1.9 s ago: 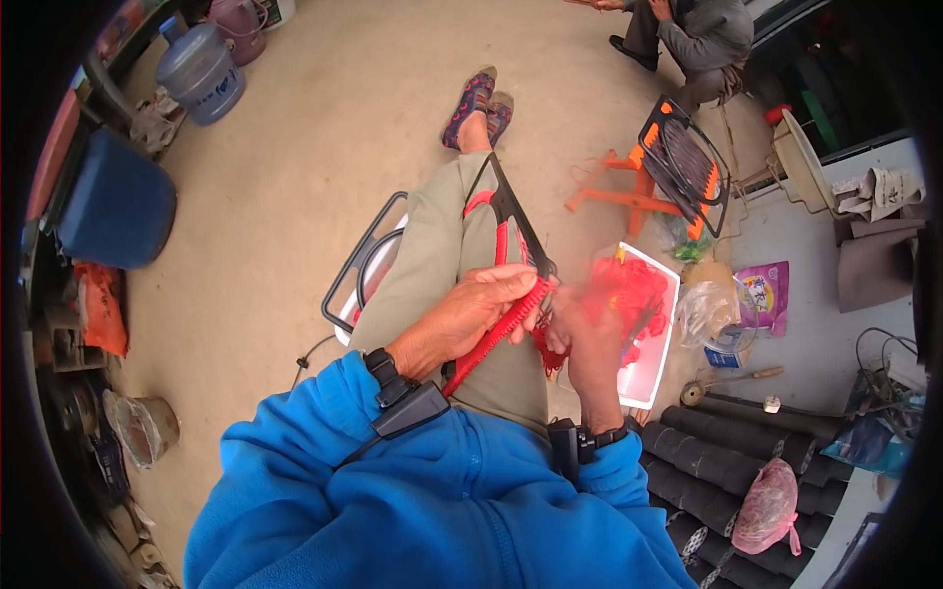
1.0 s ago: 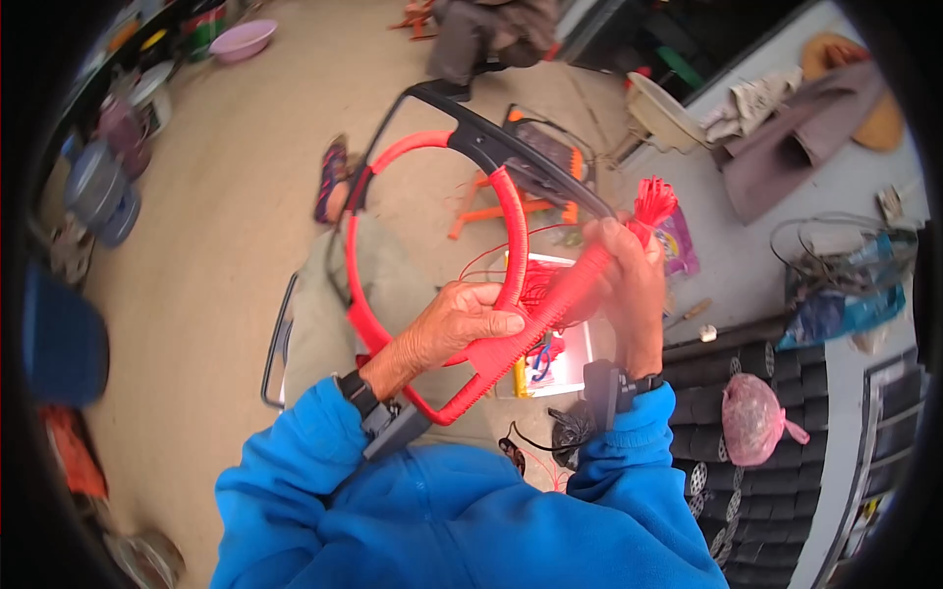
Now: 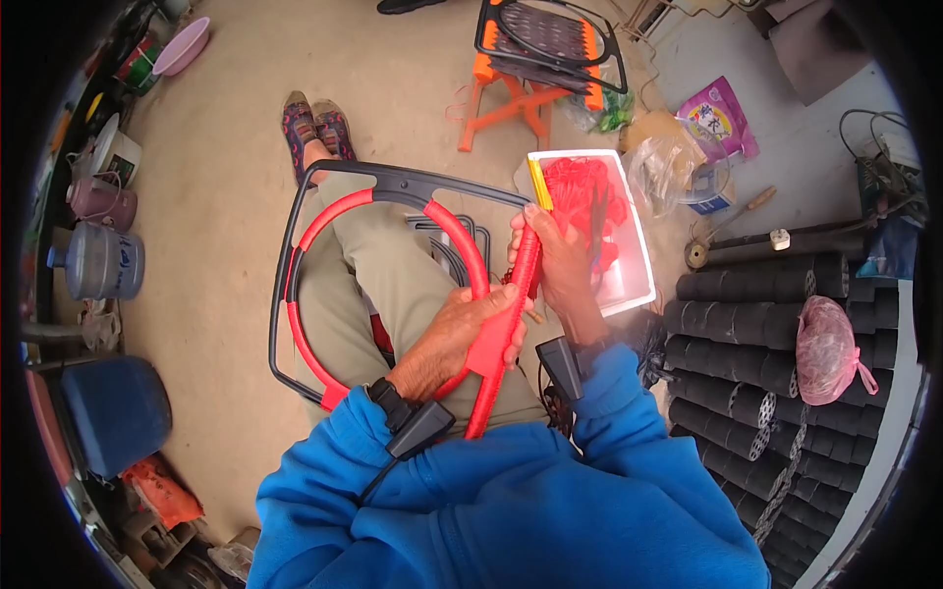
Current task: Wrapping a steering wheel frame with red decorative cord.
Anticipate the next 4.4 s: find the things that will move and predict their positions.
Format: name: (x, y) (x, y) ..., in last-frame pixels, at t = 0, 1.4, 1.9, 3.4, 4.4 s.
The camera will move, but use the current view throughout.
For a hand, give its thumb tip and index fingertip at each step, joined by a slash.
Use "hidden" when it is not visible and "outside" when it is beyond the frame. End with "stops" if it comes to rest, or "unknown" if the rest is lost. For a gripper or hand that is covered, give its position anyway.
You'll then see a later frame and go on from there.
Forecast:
black frame partly wrapped in red cord: (401, 294) (386, 303) (392, 303) (383, 323) (405, 311)
bundle of red cord: (548, 236) (525, 241) (534, 242) (607, 258) (577, 242)
left hand: (513, 286)/(527, 308) (492, 278)/(505, 297) (497, 279)/(510, 298) (532, 367)/(538, 346) (449, 231)/(487, 245)
right hand: (533, 206)/(518, 223) (514, 220)/(493, 238) (505, 201)/(495, 217) (577, 224)/(528, 230) (560, 207)/(527, 213)

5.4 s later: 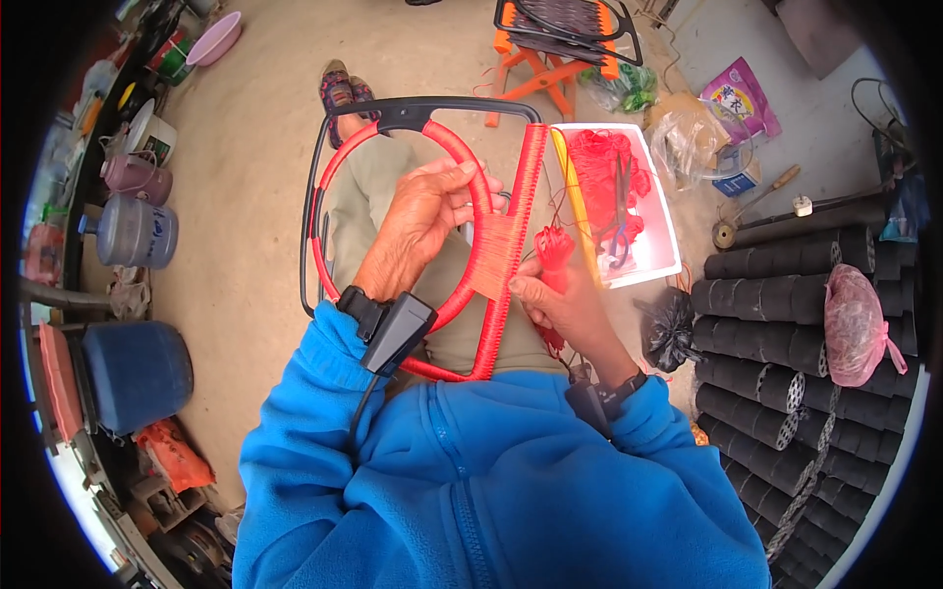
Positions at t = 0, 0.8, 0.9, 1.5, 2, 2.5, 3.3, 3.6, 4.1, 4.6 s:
black frame partly wrapped in red cord: (415, 233) (416, 236) (415, 232) (420, 202) (402, 192) (399, 199) (397, 197) (376, 189) (348, 200) (382, 169)
bundle of red cord: (554, 272) (547, 270) (555, 270) (564, 271) (562, 275) (571, 280) (554, 286) (544, 285) (510, 290) (540, 253)
left hand: (468, 161)/(481, 166) (468, 163)/(479, 168) (463, 158)/(476, 165) (472, 144)/(484, 150) (506, 167)/(511, 162) (481, 147)/(491, 149) (390, 95)/(415, 89) (346, 74)/(382, 60) (294, 84)/(326, 72) (339, 71)/(361, 58)
right hand: (516, 280)/(513, 282) (519, 282)/(523, 287) (523, 283)/(521, 290) (523, 294)/(524, 283) (528, 294)/(534, 286) (532, 294)/(531, 289) (505, 315)/(483, 282) (495, 314)/(477, 289) (454, 330)/(440, 306) (472, 265)/(481, 239)

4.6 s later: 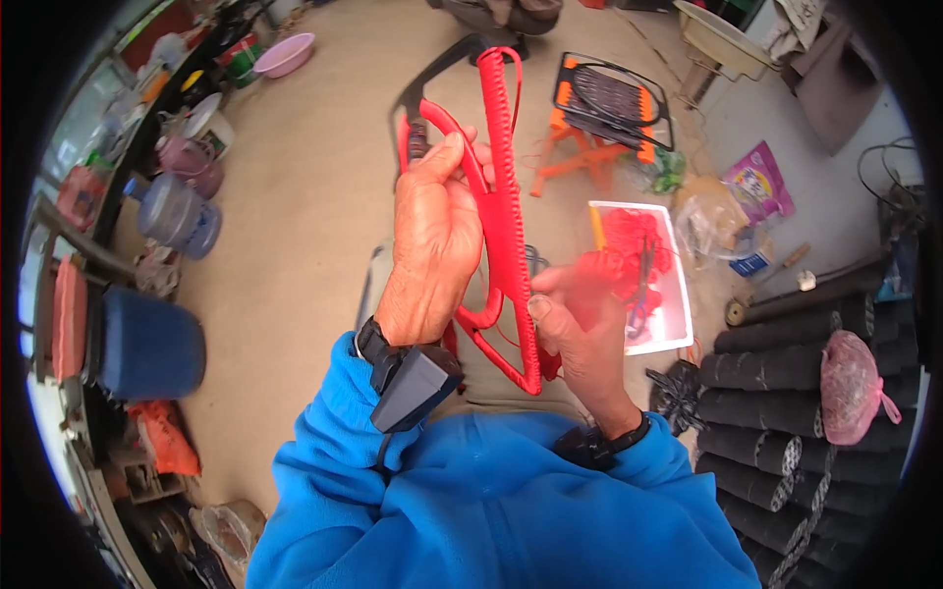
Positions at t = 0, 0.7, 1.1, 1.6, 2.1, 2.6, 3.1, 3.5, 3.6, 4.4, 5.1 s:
black frame partly wrapped in red cord: (474, 221) (490, 149) (486, 152) (480, 174) (481, 197) (509, 223) (511, 227) (520, 236) (519, 236) (524, 262) (527, 252)
bundle of red cord: (582, 302) (673, 284) (676, 291) (668, 294) (663, 295) (683, 287) (686, 292) (689, 295) (687, 294) (669, 303) (649, 321)
left hand: (451, 135)/(467, 128) (584, 110)/(587, 111) (605, 136)/(601, 121) (608, 164)/(598, 148) (577, 163)/(581, 155) (567, 186)/(577, 187) (585, 201)/(593, 201) (591, 210)/(595, 210) (590, 210)/(594, 211) (574, 204)/(584, 210) (583, 185)/(588, 189)
right hand: (532, 305)/(539, 287) (632, 275)/(635, 267) (635, 281)/(638, 274) (631, 285)/(632, 281) (627, 298)/(627, 303) (640, 282)/(639, 268) (647, 291)/(647, 285) (648, 299)/(654, 291) (646, 299)/(651, 291) (644, 295)/(633, 295) (635, 311)/(624, 309)

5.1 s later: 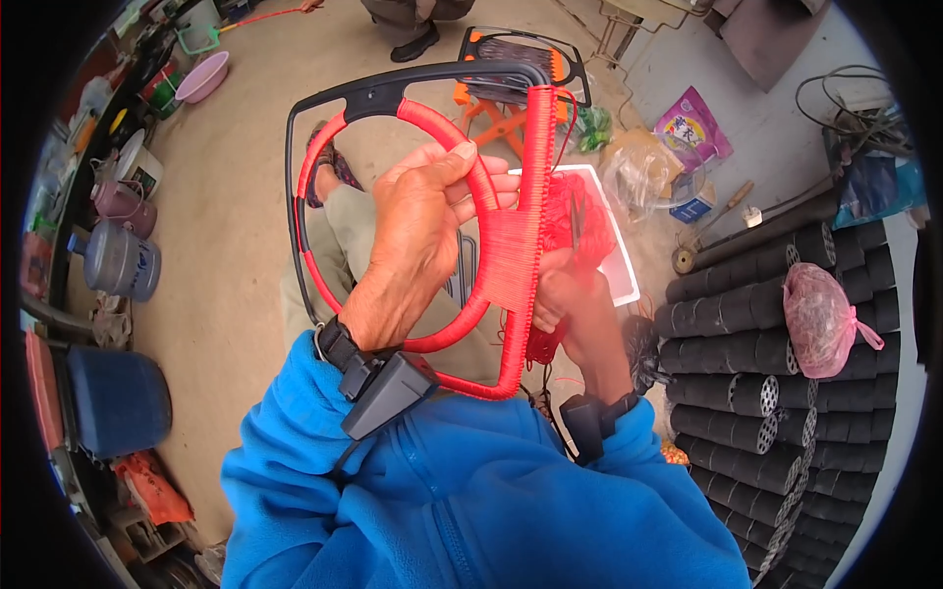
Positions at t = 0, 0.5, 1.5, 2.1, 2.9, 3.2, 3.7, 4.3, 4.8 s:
black frame partly wrapped in red cord: (415, 228) (370, 212) (345, 279) (357, 276) (332, 282) (330, 285) (316, 293) (320, 291) (349, 288)
bundle of red cord: (567, 280) (481, 286) (446, 299) (412, 287) (392, 293) (389, 293) (377, 245) (372, 295) (405, 292)
left hand: (465, 146)/(473, 149) (368, 142)/(384, 142) (332, 262)/(347, 253) (350, 272)/(363, 262) (350, 309)/(344, 286) (351, 311)/(337, 288) (318, 301)/(320, 290) (304, 297)/(318, 282) (370, 285)/(380, 270)
right hand: (548, 272)/(537, 271) (442, 308)/(447, 299) (415, 313)/(421, 307) (376, 300)/(379, 285) (368, 324)/(384, 329) (359, 318)/(377, 325) (346, 257)/(356, 253) (355, 322)/(354, 310) (393, 320)/(397, 313)

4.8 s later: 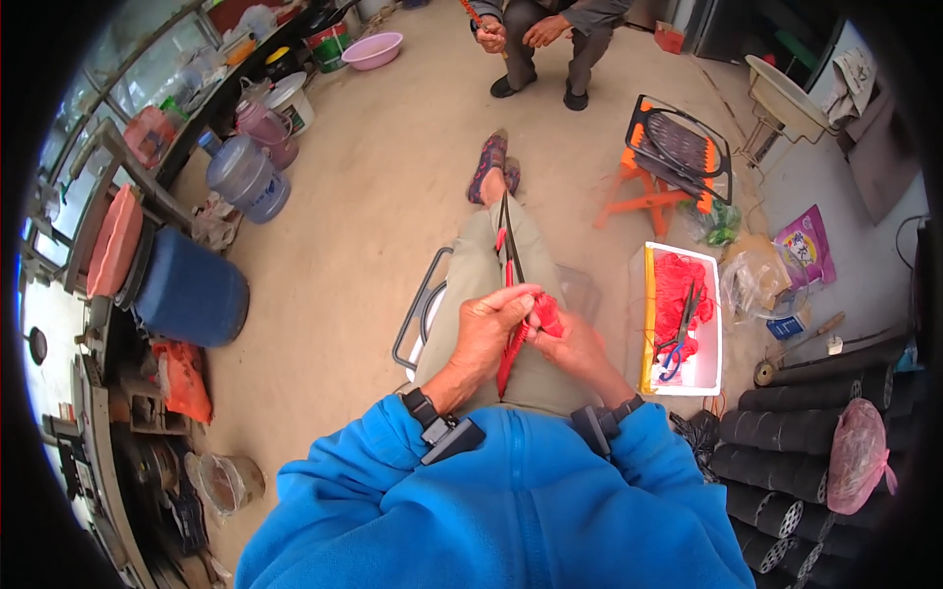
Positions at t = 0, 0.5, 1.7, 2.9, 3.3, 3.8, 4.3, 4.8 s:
black frame partly wrapped in red cord: (511, 294) (496, 284) (491, 291) (476, 293) (479, 287) (483, 290) (480, 293) (472, 292)
bundle of red cord: (548, 317) (569, 313) (483, 292) (735, 307) (581, 294) (617, 350) (637, 359) (634, 372)
left hand: (530, 299)/(539, 290) (507, 289)/(516, 282) (470, 281)/(467, 296) (442, 282)/(469, 290) (488, 305)/(503, 297) (490, 302)/(504, 299) (488, 297)/(501, 298) (493, 306)/(499, 302)
right hand: (529, 336)/(533, 331) (547, 325)/(545, 325) (500, 310)/(503, 303) (745, 265)/(745, 283) (566, 293)/(565, 290) (598, 363)/(611, 358) (642, 350)/(660, 358) (635, 364)/(651, 373)

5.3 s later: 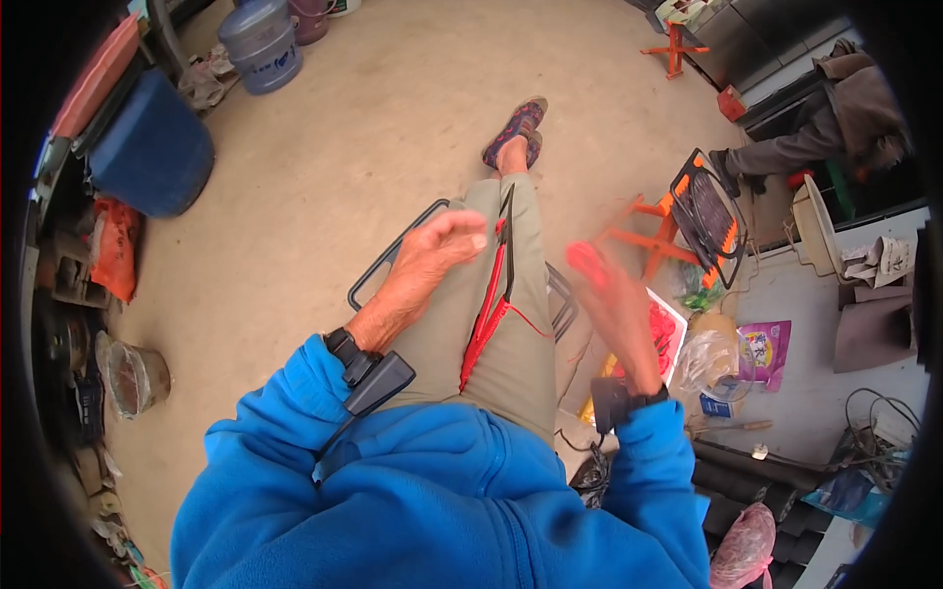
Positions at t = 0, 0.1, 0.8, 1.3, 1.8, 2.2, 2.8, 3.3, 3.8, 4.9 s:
bundle of red cord: (594, 272) (535, 240) (498, 246) (619, 312) (634, 383) (564, 321) (544, 348) (529, 321) (497, 285) (633, 378)
left hand: (481, 238)/(486, 225) (502, 229)/(505, 208) (489, 294)/(493, 291) (504, 302)/(518, 295) (499, 303)/(510, 297) (502, 302)/(516, 296) (511, 306)/(512, 273) (476, 266)/(480, 275) (468, 261)/(462, 263) (495, 293)/(508, 295)
right hand: (583, 288)/(592, 248) (552, 260)/(553, 214) (508, 307)/(499, 284) (678, 310)/(661, 302) (633, 383)/(638, 368) (537, 308)/(536, 323) (510, 348)/(509, 345) (526, 326)/(540, 308) (507, 300)/(515, 270) (627, 367)/(627, 368)

